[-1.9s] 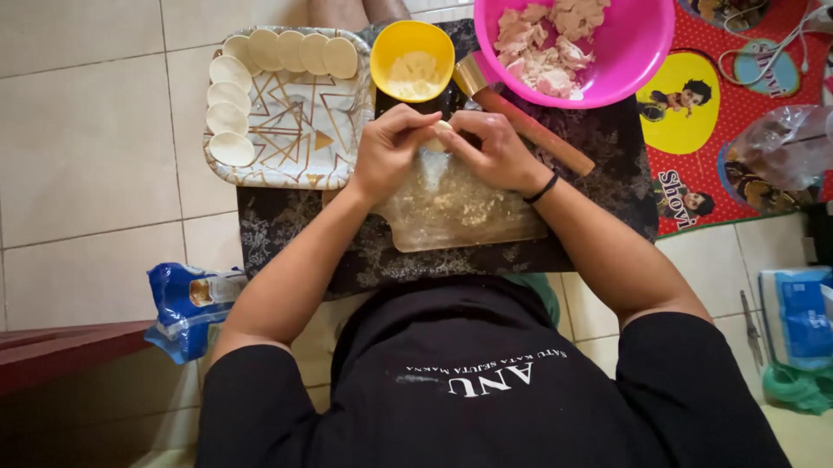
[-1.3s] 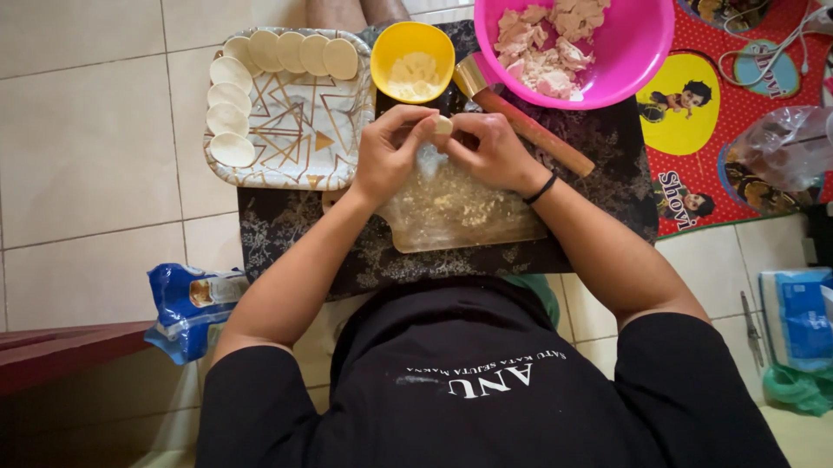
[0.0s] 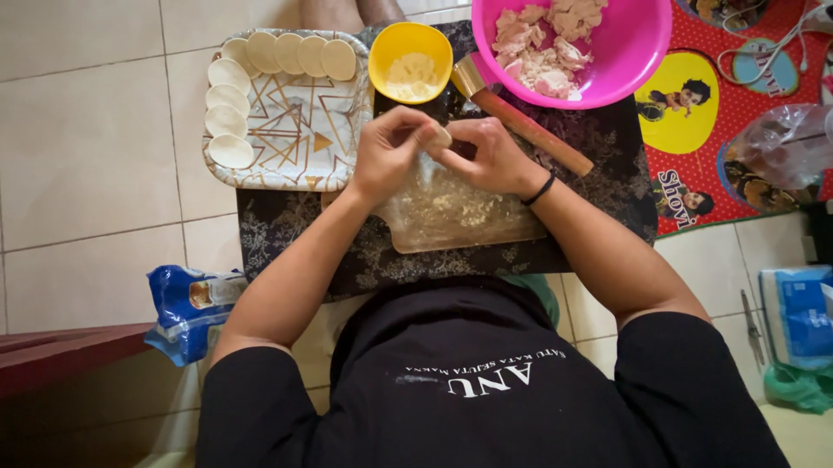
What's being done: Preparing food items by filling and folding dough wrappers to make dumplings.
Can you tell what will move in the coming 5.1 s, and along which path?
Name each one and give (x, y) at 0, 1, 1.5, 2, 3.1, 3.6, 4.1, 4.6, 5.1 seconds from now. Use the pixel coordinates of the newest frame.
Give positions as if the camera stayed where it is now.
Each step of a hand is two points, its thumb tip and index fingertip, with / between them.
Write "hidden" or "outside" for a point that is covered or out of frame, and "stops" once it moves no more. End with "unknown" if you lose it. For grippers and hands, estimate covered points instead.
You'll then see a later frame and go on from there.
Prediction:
left hand: (436, 126)/(437, 125) (440, 124)/(436, 119) (436, 122)/(437, 120) (442, 129)/(437, 116) (441, 134)/(438, 132) (442, 127)/(438, 116) (438, 117)/(438, 115) (437, 122)/(436, 104) (434, 121)/(433, 104)
right hand: (431, 153)/(451, 159) (438, 135)/(442, 131) (432, 143)/(432, 134) (426, 146)/(439, 153) (431, 144)/(452, 161) (426, 142)/(447, 156) (431, 138)/(447, 151) (441, 125)/(443, 145) (436, 132)/(442, 150)

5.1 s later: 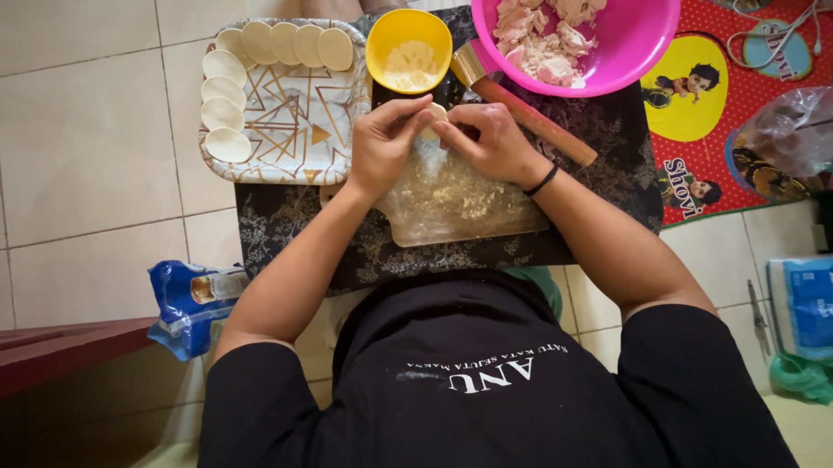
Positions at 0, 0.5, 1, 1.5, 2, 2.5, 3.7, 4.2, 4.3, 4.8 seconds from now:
left hand: (432, 114)/(431, 96) (436, 115)/(431, 97) (438, 122)/(429, 117) (435, 121)/(433, 98) (439, 126)/(436, 122) (441, 119)/(432, 104) (442, 130)/(434, 124) (437, 120)/(432, 107) (439, 123)/(432, 111) (438, 124)/(435, 121)
right hand: (435, 125)/(441, 143) (438, 114)/(438, 124) (436, 120)/(439, 128) (438, 125)/(446, 128) (436, 139)/(440, 136) (434, 127)/(436, 126) (425, 133)/(433, 139) (432, 128)/(442, 135) (433, 130)/(442, 139) (424, 136)/(434, 142)

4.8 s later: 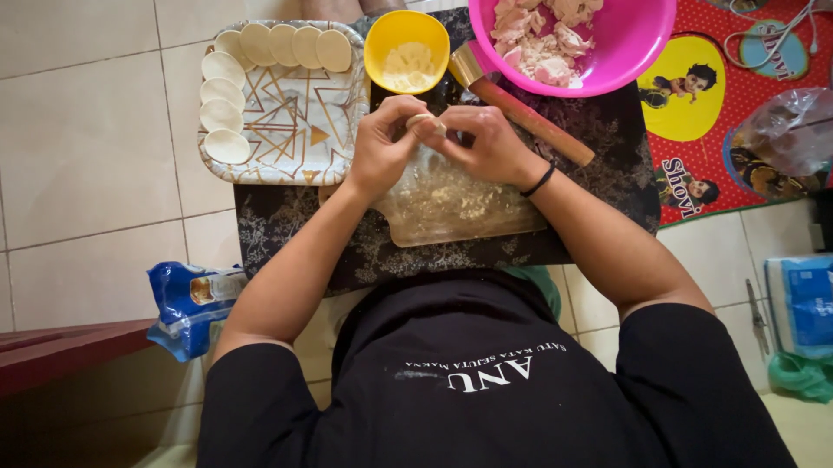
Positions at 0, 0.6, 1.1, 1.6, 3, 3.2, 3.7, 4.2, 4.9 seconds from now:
small round dough wrapper: (424, 121) (423, 127) (424, 125) (434, 118) stops
left hand: (436, 123)/(434, 120) (445, 130)/(438, 117) (445, 130)/(436, 119) (430, 116)/(429, 111) stops
right hand: (423, 135)/(433, 141) (426, 147)/(438, 150) (429, 144)/(440, 148) (431, 134)/(454, 141) (435, 123)/(443, 144) (436, 120)/(441, 126) (439, 123)/(437, 124) (439, 124)/(442, 126) (431, 127)/(434, 131)

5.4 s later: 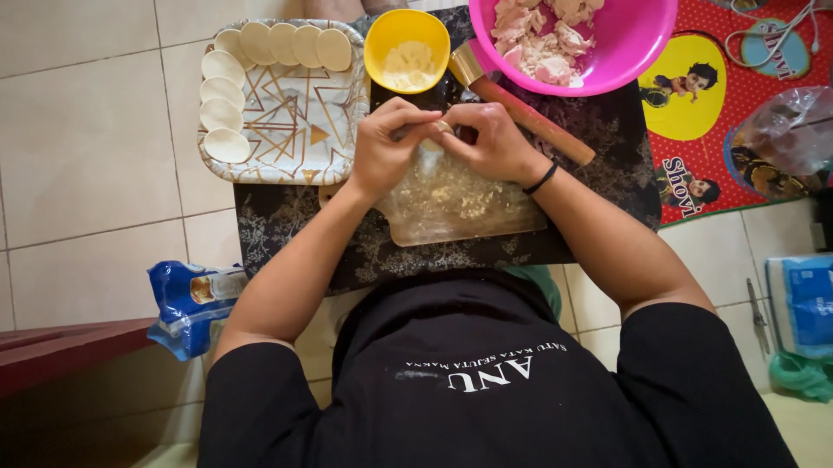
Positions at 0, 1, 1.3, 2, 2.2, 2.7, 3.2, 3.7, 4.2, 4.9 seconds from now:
right hand: (434, 136)/(437, 138) (430, 136)/(440, 139) (426, 145)/(435, 145) (430, 145)/(440, 149) (428, 137)/(435, 148) (432, 138)/(439, 146) (432, 143)/(440, 158) (430, 138)/(438, 149) (427, 151)/(436, 151) (425, 154)/(440, 158)

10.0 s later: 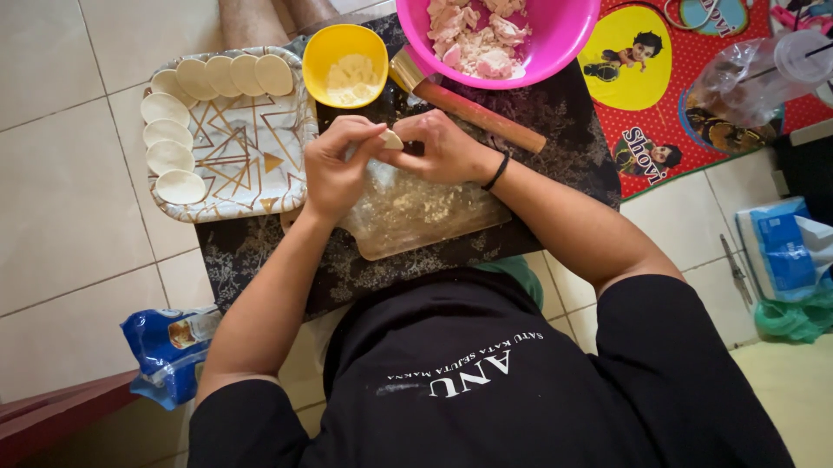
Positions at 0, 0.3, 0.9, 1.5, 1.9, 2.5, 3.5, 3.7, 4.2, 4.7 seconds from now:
left hand: (386, 135)/(385, 126) (385, 134)/(383, 121) (394, 143)/(389, 130) (372, 125)/(372, 122) (378, 127)/(380, 120) (387, 134)/(387, 124) (373, 124)/(381, 127) (380, 131)/(385, 126) stops
right hand: (375, 160)/(403, 165) (376, 155)/(398, 164) (383, 155)/(397, 163) (391, 130)/(397, 142) (393, 139)/(402, 141) (394, 135)/(398, 136) (387, 146)/(396, 148) (394, 137)/(405, 146) (387, 150)/(400, 154) (382, 147)/(403, 148)

